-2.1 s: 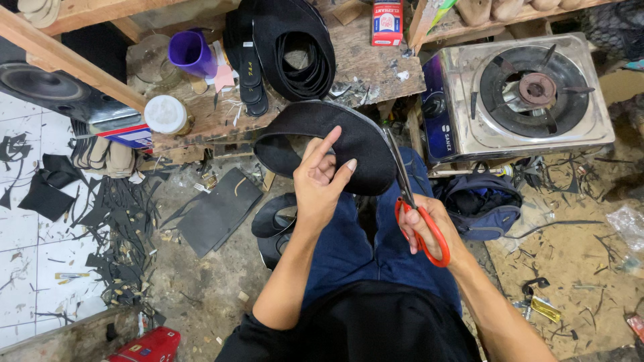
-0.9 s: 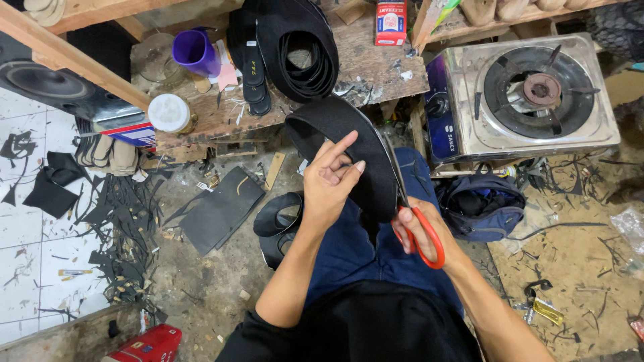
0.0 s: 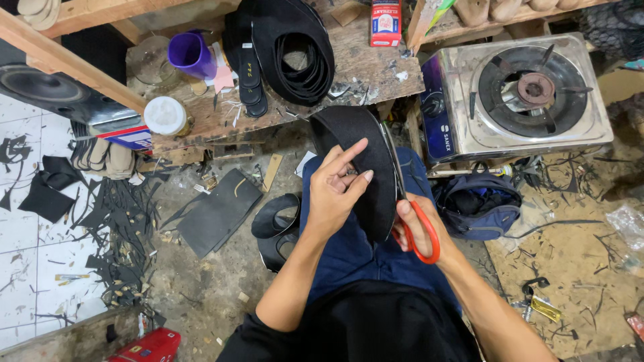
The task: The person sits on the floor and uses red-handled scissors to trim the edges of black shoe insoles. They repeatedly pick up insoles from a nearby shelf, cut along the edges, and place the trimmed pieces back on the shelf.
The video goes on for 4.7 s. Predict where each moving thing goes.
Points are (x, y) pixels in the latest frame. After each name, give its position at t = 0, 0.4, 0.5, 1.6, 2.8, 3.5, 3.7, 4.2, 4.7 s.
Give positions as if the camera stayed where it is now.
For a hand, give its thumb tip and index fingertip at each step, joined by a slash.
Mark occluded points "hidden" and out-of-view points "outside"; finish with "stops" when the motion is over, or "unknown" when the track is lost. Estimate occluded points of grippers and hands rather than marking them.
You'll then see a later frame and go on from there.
red-handled scissors: (404, 199) (404, 199) (404, 199) (471, 159) (403, 175) (382, 166) (373, 157) (399, 152) (394, 150)
black shoe upper piece: (362, 166) (362, 168) (361, 168) (384, 138) (293, 52) stops
left hand: (371, 177)/(366, 139) (373, 179)/(369, 143) (372, 179)/(368, 142) (318, 150)/(317, 149) (338, 181)/(332, 162) (340, 179)/(334, 158) (348, 173)/(341, 148) (316, 186)/(301, 183) (308, 211)/(302, 217)
right hand: (403, 199)/(399, 220) (400, 198)/(401, 219) (401, 198)/(402, 221) (466, 159)/(448, 165) (384, 183)/(394, 190) (369, 189)/(381, 176) (372, 179)/(380, 156) (384, 166)/(392, 155) (380, 166)/(388, 154)

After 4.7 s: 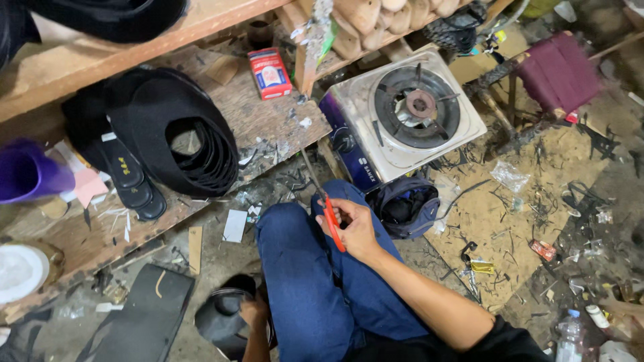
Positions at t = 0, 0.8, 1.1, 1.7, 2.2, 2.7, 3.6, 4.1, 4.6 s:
red-handled scissors: (325, 199) (327, 203) (364, 193) (420, 210) (403, 222) (393, 254) (384, 266) (374, 267) (374, 266)
black shoe upper piece: (225, 314) (242, 275) (303, 226) (355, 240) (339, 266) (310, 279) (321, 279) (318, 284) (309, 283)
left hand: (254, 280)/(250, 288) (219, 284)/(222, 281) (340, 300)/(342, 284) (346, 291)/(364, 292) (341, 259)/(314, 222) (312, 269)/(280, 231) (316, 270)/(280, 240) (314, 278)/(270, 248) (314, 275)/(276, 245)
right hand: (319, 221)/(321, 205) (320, 222)/(322, 206) (360, 198)/(342, 198) (398, 244)/(378, 216) (387, 238)/(387, 228) (383, 283)/(388, 254) (381, 297)/(390, 246) (373, 286)/(386, 257) (370, 290)/(391, 262)

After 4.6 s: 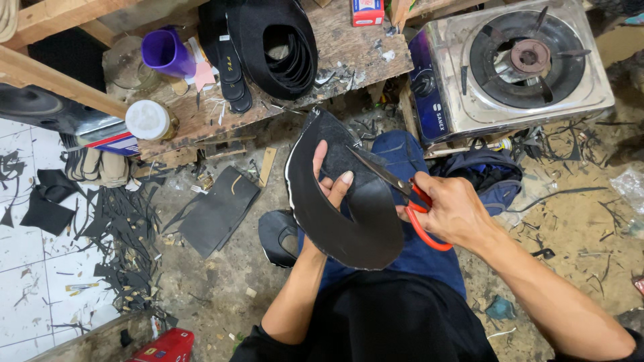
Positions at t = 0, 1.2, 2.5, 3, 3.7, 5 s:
red-handled scissors: (409, 194) (405, 195) (396, 191) (404, 182) (418, 173) (448, 153)
black shoe upper piece: (344, 191) (342, 217) (350, 216) (325, 199) (306, 184) (370, 146)
left hand: (349, 179)/(324, 145) (324, 164)/(312, 149) (349, 176)/(350, 170) (324, 168)/(311, 143) (332, 172)/(316, 143) (344, 184)/(318, 144)
right hand: (398, 215)/(427, 196) (395, 209)/(427, 198) (401, 197)/(415, 195) (396, 198)/(418, 171) (408, 188)/(437, 159) (427, 168)/(423, 164)

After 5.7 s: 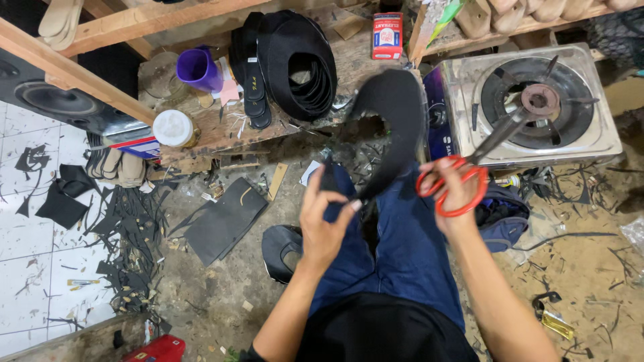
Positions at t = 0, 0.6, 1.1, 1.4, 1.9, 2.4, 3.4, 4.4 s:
red-handled scissors: (469, 166) (416, 190) (384, 184) (387, 176) (380, 175) stops
black shoe upper piece: (380, 136) (298, 63) (296, 70) stops
left hand: (357, 204)/(343, 202) (334, 112)/(303, 87) (364, 179)/(369, 172) (368, 176)/(372, 170) stops
right hand: (446, 163)/(438, 168) (395, 196)/(400, 197) (369, 189)/(378, 190) (373, 190)/(381, 183) (372, 192)/(377, 182) stops

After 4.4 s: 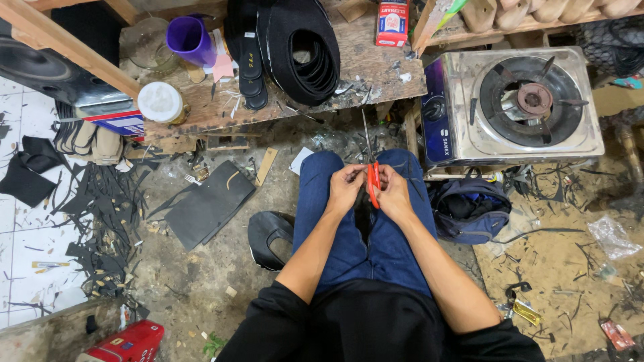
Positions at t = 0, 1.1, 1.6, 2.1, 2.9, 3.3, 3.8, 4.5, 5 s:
red-handled scissors: (372, 166) (372, 166) (372, 166) (372, 166) (379, 166) (381, 168) (381, 168) (375, 180) (431, 199)
black shoe upper piece: (271, 239) (271, 239) (271, 239) (271, 239) (271, 239) (271, 239) (265, 218) (290, 177) (331, 177)
black shoe upper piece with white edge: hidden hidden hidden hidden hidden hidden hidden (311, 191) (352, 184)
left hand: (366, 168)/(369, 163) (366, 168)/(370, 163) (366, 169)/(370, 163) (366, 168)/(369, 163) (301, 159)/(304, 154) (305, 239)/(299, 242) (292, 236)/(275, 229) (323, 214)/(330, 196) (376, 207)/(377, 196)
right hand: (366, 183)/(370, 172) (366, 183)/(370, 172) (366, 183)/(369, 171) (366, 184)/(370, 171) (366, 182)/(373, 173) (368, 181)/(374, 173) (368, 180)/(373, 172) (357, 200)/(364, 187) (390, 210)/(408, 197)

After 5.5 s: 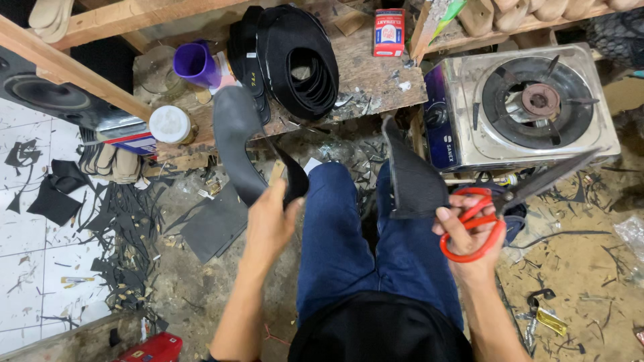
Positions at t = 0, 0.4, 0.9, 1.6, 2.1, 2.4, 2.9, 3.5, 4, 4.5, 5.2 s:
red-handled scissors: (500, 204) (526, 220) (534, 207) (450, 189) (454, 190) (439, 197) (435, 213) (431, 215) (420, 209) (416, 214) (414, 213)
black shoe upper piece: (252, 151) (237, 109) stops
black shoe upper piece with white edge: (413, 179) (431, 189) (404, 175) (339, 246) (392, 211) (392, 201) (341, 223) (355, 214) (372, 207) (370, 213) (370, 217)
left hand: (301, 201)/(286, 188) (262, 159)/(257, 144) (309, 160)/(307, 145) (375, 197)/(366, 177) (372, 210)/(364, 176) (371, 220)/(361, 177) (340, 200)/(334, 169) (334, 199)/(325, 161) (348, 201)/(333, 168) (347, 198)/(331, 165) (352, 200)/(338, 168)
right hand: (442, 214)/(464, 202) (466, 226)/(492, 215) (480, 221)/(490, 212) (419, 206)/(423, 194) (404, 213)/(431, 185) (404, 217)/(427, 191) (420, 236)/(448, 207) (420, 242)/(440, 196) (413, 230)/(432, 198) (415, 229)/(431, 213) (410, 225)/(433, 213)

